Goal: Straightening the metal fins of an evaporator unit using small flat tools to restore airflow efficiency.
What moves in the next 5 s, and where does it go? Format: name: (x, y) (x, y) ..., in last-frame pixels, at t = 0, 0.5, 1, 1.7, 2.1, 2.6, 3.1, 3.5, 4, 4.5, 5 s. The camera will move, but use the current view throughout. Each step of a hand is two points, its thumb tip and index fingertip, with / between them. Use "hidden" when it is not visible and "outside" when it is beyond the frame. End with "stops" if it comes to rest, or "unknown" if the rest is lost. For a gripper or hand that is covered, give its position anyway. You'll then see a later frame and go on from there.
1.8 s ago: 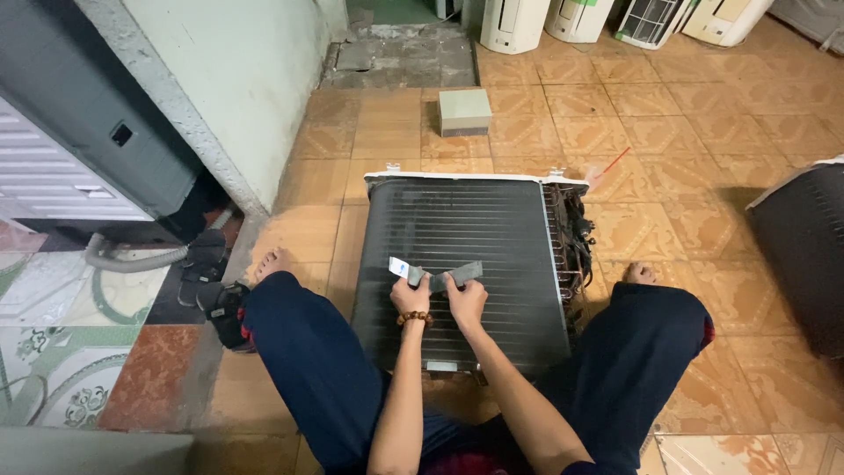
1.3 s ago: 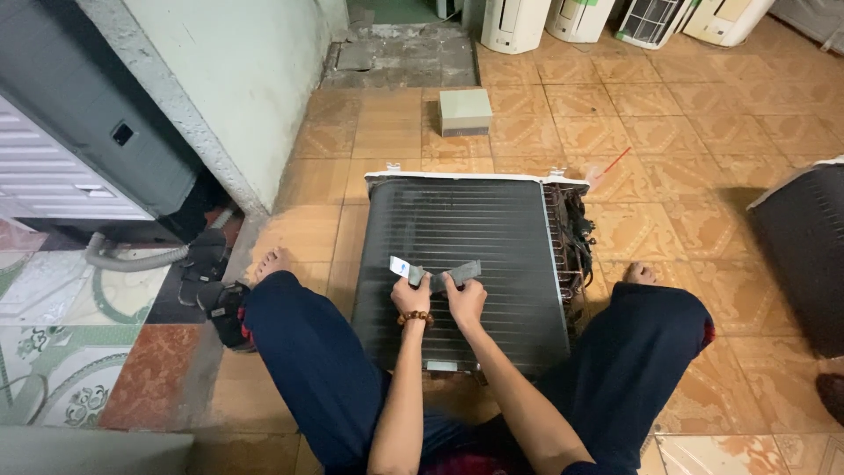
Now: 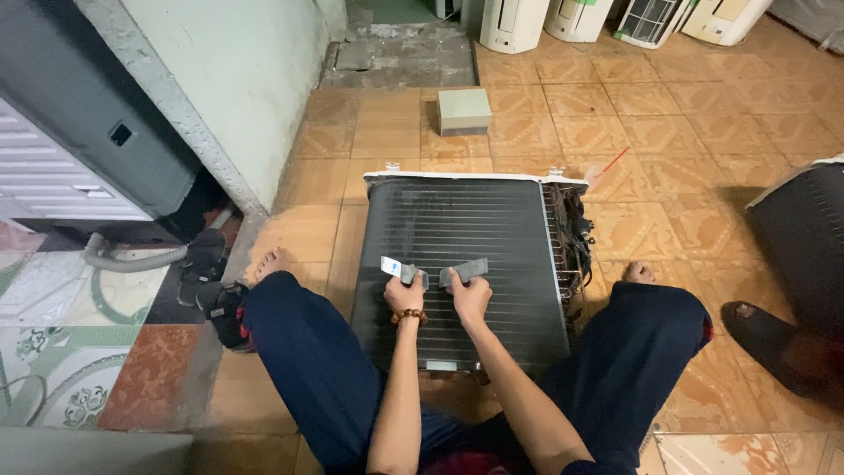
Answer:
flat metal strip with white and blue label: (401, 270) (400, 270) (401, 270) (398, 271) (390, 285) (376, 305) (363, 316) stops
plain gray flat metal strip: (464, 272) (455, 274) (449, 273) (447, 272) (439, 296) (434, 298) (429, 302) (428, 315) (423, 320) stops
left hand: (416, 270)/(412, 280) (418, 272)/(414, 279) (417, 273)/(413, 279) (416, 272)/(411, 282) (409, 286)/(399, 291) (399, 301)/(393, 304) (386, 313)/(378, 313) (389, 309)/(381, 312) (389, 309)/(384, 317) (389, 313)/(383, 323) (390, 318)/(380, 322)
right hand: (450, 269)/(455, 292) (443, 271)/(453, 297) (441, 272)/(445, 295) (437, 274)/(443, 294) (425, 294)/(438, 321) (410, 301)/(422, 326) (415, 309)/(419, 325) (412, 318)/(418, 309) (410, 323)/(410, 308) stops

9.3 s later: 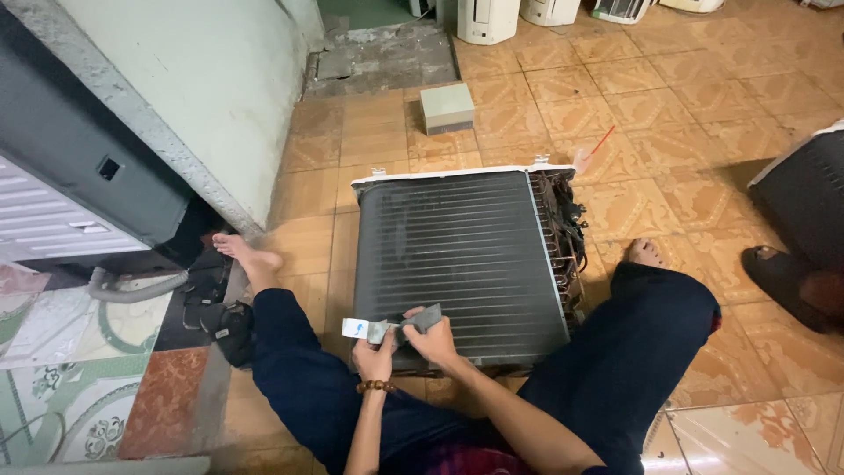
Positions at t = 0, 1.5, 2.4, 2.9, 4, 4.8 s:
flat metal strip with white and blue label: (368, 330) (378, 331) (382, 331) stops
left hand: (394, 329)/(385, 328) (403, 327)/(396, 337) (404, 332)/(396, 338) (407, 334)/(398, 335) stops
right hand: (411, 328)/(406, 320) (421, 327)/(418, 321) (418, 329)/(414, 323) (421, 326)/(422, 323) stops

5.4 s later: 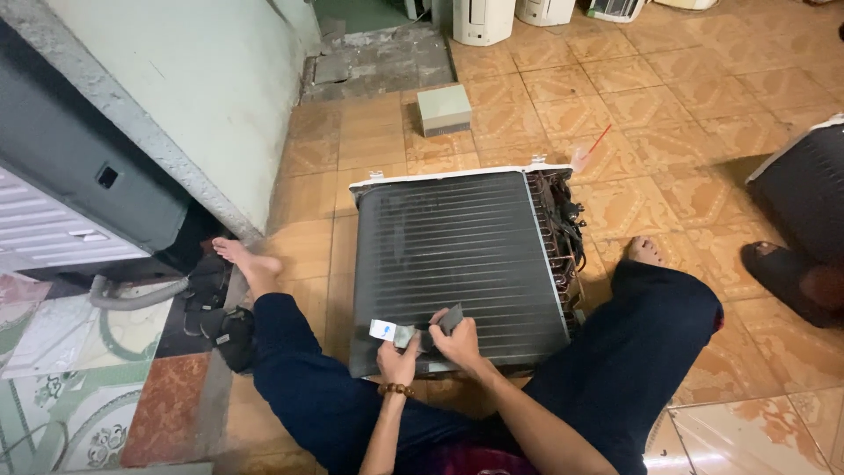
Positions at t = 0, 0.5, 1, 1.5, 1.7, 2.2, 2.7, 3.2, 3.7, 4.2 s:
flat metal strip with white and blue label: (394, 332) (394, 333) (394, 334) (400, 333) (399, 333) (402, 331) (403, 332) (405, 333) (415, 333) (419, 337)
plain gray flat metal strip: (448, 321) (445, 322) (444, 323) (449, 324) (449, 323) (455, 323) (449, 327) (453, 324) (469, 322) (467, 325)
left hand: (418, 333)/(409, 339) (419, 333)/(408, 340) (419, 334)/(409, 340) (423, 335)/(414, 340) (423, 336)/(414, 341) (427, 333)/(419, 338) (426, 334)/(418, 342) (429, 334)/(418, 342) (441, 337)/(431, 327) (443, 339)/(436, 331)
right hand: (434, 329)/(432, 328) (432, 329)/(429, 328) (432, 329)/(428, 327) (435, 332)/(433, 329) (436, 330)/(433, 330) (439, 330)/(438, 329) (437, 331)/(439, 334) (439, 330)/(438, 328) (459, 327)/(455, 319) (456, 335)/(454, 323)

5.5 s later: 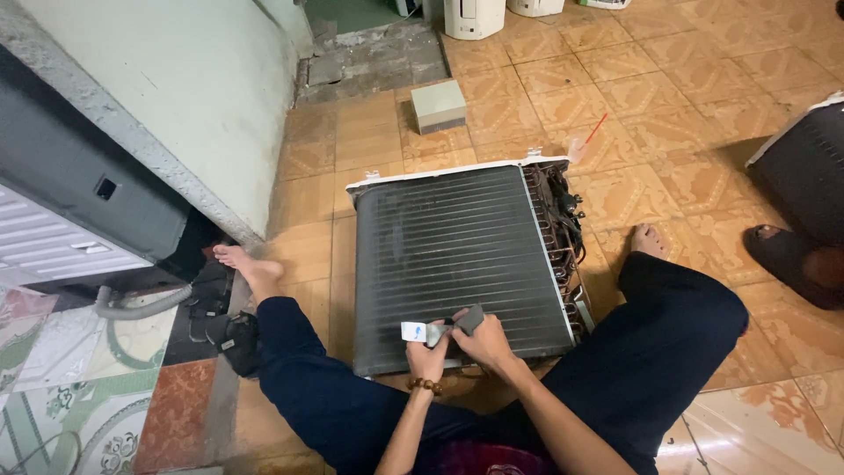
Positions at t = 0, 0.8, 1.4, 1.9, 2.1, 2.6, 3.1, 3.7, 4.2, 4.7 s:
right hand: (457, 329)/(455, 321) (456, 330)/(456, 321) (459, 325)/(466, 327) (461, 330)/(466, 318) (462, 332)/(465, 318) (459, 330)/(459, 320) (468, 326)/(475, 329) (467, 329)/(471, 326) (471, 329)/(478, 331) (469, 328)/(477, 332)

